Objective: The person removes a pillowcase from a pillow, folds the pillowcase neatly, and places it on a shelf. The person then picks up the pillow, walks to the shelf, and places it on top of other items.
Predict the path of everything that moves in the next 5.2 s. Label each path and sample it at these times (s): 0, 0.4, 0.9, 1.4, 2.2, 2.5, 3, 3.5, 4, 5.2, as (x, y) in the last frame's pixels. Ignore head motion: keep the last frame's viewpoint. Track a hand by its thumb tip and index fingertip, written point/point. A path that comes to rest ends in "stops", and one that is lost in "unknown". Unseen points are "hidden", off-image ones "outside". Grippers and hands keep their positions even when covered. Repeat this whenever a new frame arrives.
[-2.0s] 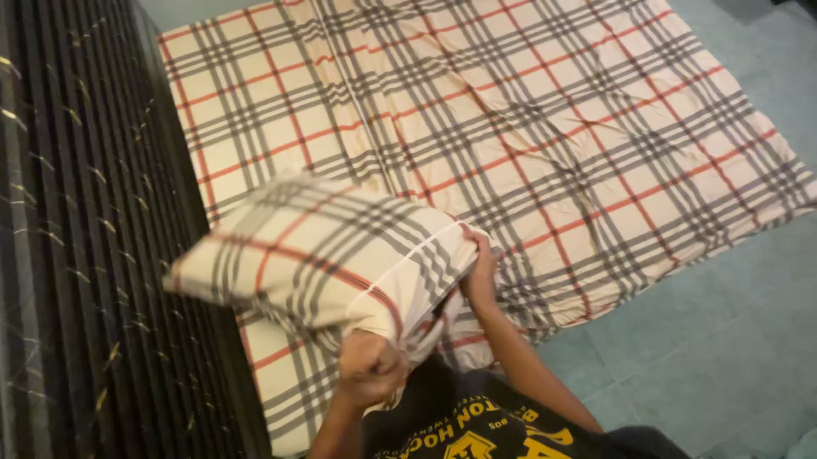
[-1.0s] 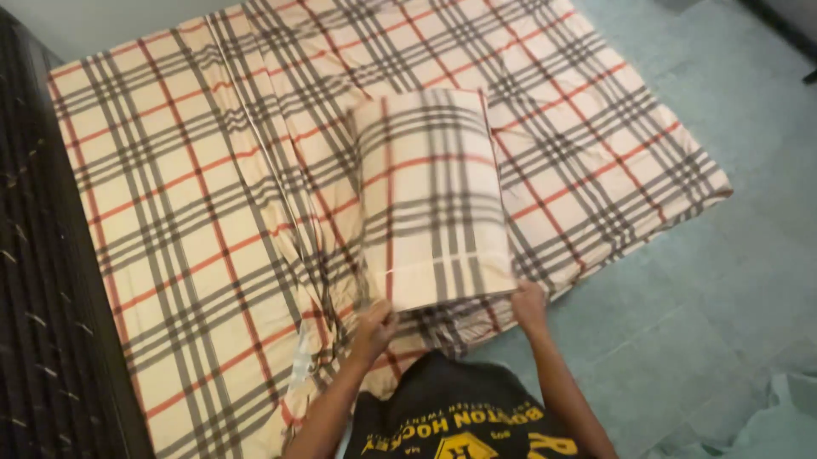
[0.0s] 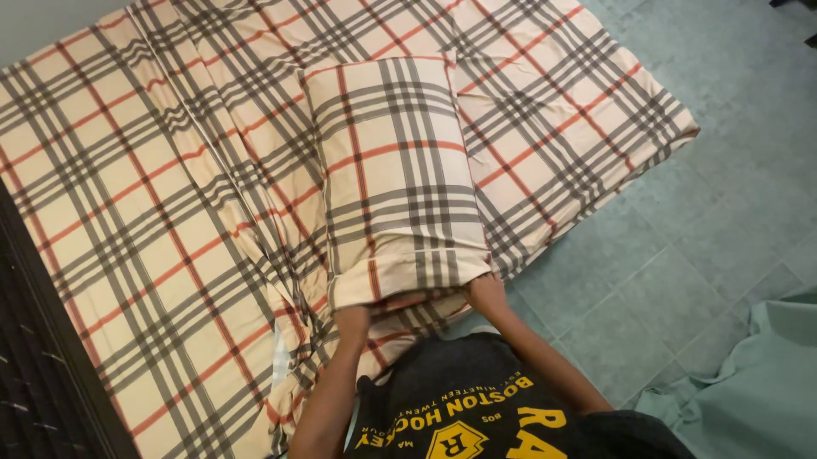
beige plaid pillowcase: (398, 179) (395, 177) (394, 181) (393, 176) (399, 173) (373, 201) (322, 204) (303, 231) (321, 252) (357, 208)
dark green pillow: hidden hidden hidden hidden (411, 254) (444, 292) (431, 299) (393, 325) (403, 330) (398, 337)
left hand: (365, 302)/(363, 306) (360, 309)/(361, 323) (357, 317)/(345, 315) (343, 304)/(338, 308) (310, 252)/(316, 241) (365, 276)/(353, 278) (394, 272)/(375, 247) (310, 295)/(319, 289) (338, 370)/(325, 354) (414, 300)/(394, 277)
right hand: (461, 289)/(473, 285) (470, 294)/(480, 285) (471, 279)/(482, 273) (474, 263)/(484, 259) (505, 231)/(506, 203) (486, 244)/(472, 245) (456, 256)/(455, 240) (376, 274)/(374, 264) (461, 261)/(460, 253) (407, 290)/(404, 289)

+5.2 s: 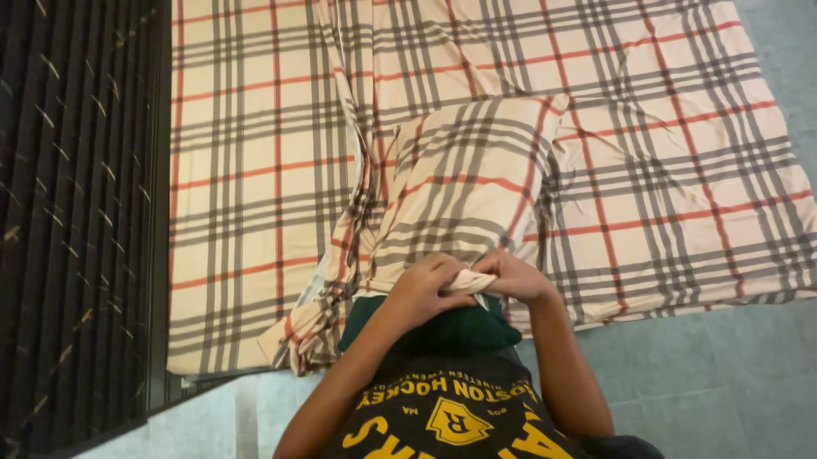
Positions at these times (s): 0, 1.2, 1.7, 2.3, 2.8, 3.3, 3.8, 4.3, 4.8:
beige plaid pillowcase: (462, 191) (474, 198) (480, 196) (478, 198) (487, 204) (488, 202) (488, 201) (494, 198) (429, 153)
dark green pillow: (440, 326) (448, 315) (464, 313) (458, 316) (494, 321) (521, 322) (477, 314) (513, 308) (490, 309)
left hand: (473, 301)/(464, 271) (399, 267)/(386, 275) (459, 241)/(448, 244) (404, 257)/(400, 265) (413, 224)/(419, 230) (418, 238)/(414, 252) (435, 209)/(424, 219) (475, 286)/(473, 253) (417, 282)/(411, 232)
right hand: (469, 288)/(465, 286) (514, 266)/(516, 278) (524, 251)/(520, 259) (521, 245)/(520, 257) (401, 357)/(385, 314) (425, 328)/(430, 319) (502, 321)/(502, 320) (578, 294)/(581, 294) (497, 297)/(486, 290)

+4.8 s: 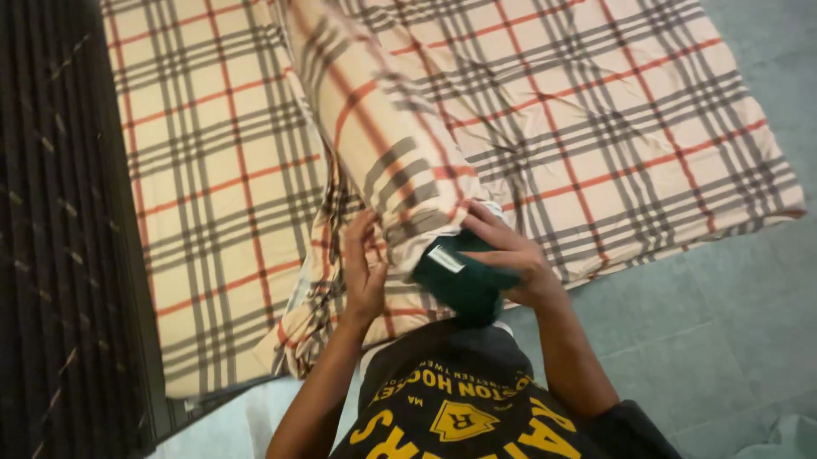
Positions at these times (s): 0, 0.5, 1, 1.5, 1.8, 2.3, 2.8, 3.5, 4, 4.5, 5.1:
beige plaid pillowcase: (380, 134) (345, 194) (347, 187) (353, 209) (354, 208) (351, 215) (306, 208) (347, 211) (346, 209) (336, 200) (333, 191)
dark green pillow: (462, 278) (468, 288) (464, 272) (469, 275) (459, 294) (455, 287) (422, 266) (472, 248) (483, 241) (493, 299) (477, 227)
left hand: (391, 264)/(379, 216) (422, 273)/(420, 276) (363, 241)/(368, 228) (388, 287)/(374, 285) (407, 259)/(397, 237) (409, 278)/(397, 259) (353, 145)/(349, 137) (371, 293)/(368, 304) (382, 272)/(377, 282) (377, 251)/(379, 231) (411, 277)/(405, 269)
right hand: (467, 265)/(455, 260) (454, 326)/(431, 310) (509, 352)/(454, 321) (454, 331)/(453, 336) (495, 288)/(473, 274) (482, 226)/(485, 222) (411, 255)/(410, 253) (419, 325)/(417, 286) (463, 270)/(447, 262) (500, 243)/(489, 233) (472, 289)/(496, 257)

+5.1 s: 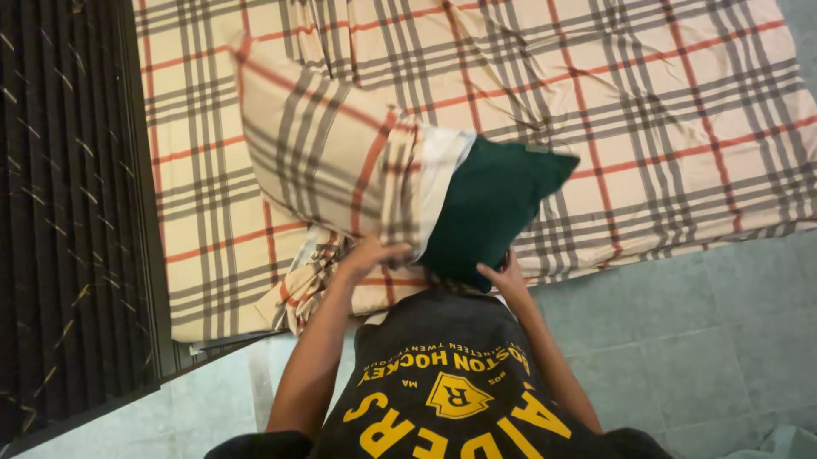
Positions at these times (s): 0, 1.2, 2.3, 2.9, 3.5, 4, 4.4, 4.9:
beige plaid pillowcase: (342, 153) (366, 157) (371, 179) (335, 166) (373, 180) (410, 142) (405, 143) (392, 173)
dark green pillow: (488, 204) (487, 207) (495, 217) (518, 240) (514, 231) (537, 190) (536, 182) (522, 212)
left hand: (414, 247)/(409, 239) (359, 226)/(365, 236) (388, 259)/(386, 261) (397, 193)/(401, 180) (371, 165)/(373, 170) (448, 229)/(433, 214) (419, 219)/(411, 226) (417, 200)/(410, 199)
right hand: (476, 266)/(503, 236) (521, 239)/(520, 260) (521, 256)/(525, 258) (510, 224)/(498, 208) (536, 198)/(536, 184) (485, 268)/(485, 233) (511, 244)/(497, 219) (490, 243)/(480, 232)

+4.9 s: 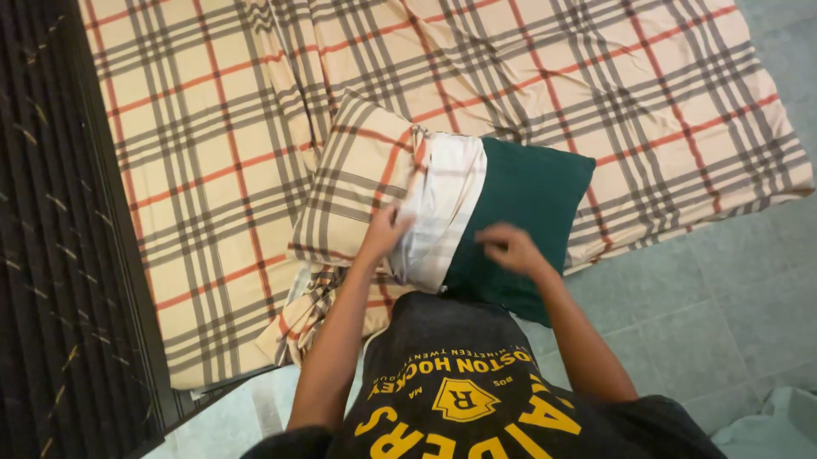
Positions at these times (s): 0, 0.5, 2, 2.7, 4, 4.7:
beige plaid pillowcase: (383, 191) (378, 221) (372, 239) (366, 248) (361, 257) (363, 225)
dark green pillow: (517, 217) (508, 236) (502, 221) (493, 229) (498, 239) (482, 205)
left hand: (412, 216)/(404, 215) (416, 291)/(409, 289) (387, 222)/(386, 221) (384, 299)/(386, 292) (290, 215)/(300, 213) (409, 290)/(407, 311)
right hand: (489, 250)/(478, 241) (475, 168)/(490, 156) (451, 272)/(450, 276) (423, 181)/(433, 179) (459, 211)/(462, 199) (471, 282)/(449, 253)

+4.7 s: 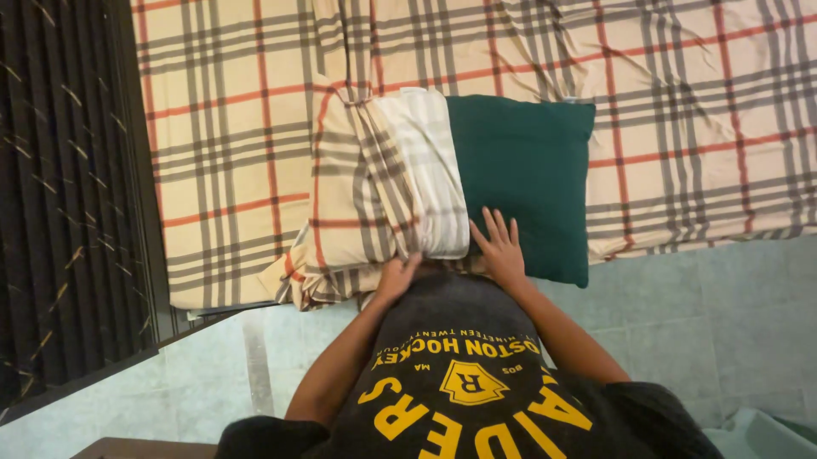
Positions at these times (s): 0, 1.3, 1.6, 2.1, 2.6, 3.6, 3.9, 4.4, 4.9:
beige plaid pillowcase: (387, 179) (379, 208) (376, 229) (410, 133) (413, 180) (416, 195) (423, 209) (417, 211) (415, 196)
dark green pillow: (514, 181) (514, 207) (537, 227) (621, 129) (543, 152) (543, 156) (541, 155) (544, 151) (558, 141)
left hand: (422, 254)/(415, 273) (390, 255)/(370, 250) (347, 187)/(350, 189) (348, 176)/(339, 118) (438, 264)/(421, 253) (364, 141)/(360, 135) (380, 244)/(381, 241) (422, 293)/(408, 301) (367, 237)/(346, 222)
right hand: (485, 258)/(470, 224) (453, 175)/(461, 151) (471, 246)/(467, 223) (584, 180)/(575, 171) (467, 221)/(470, 209) (465, 198)/(468, 197) (484, 234)/(498, 229) (433, 121)/(438, 114) (468, 148)/(502, 152)

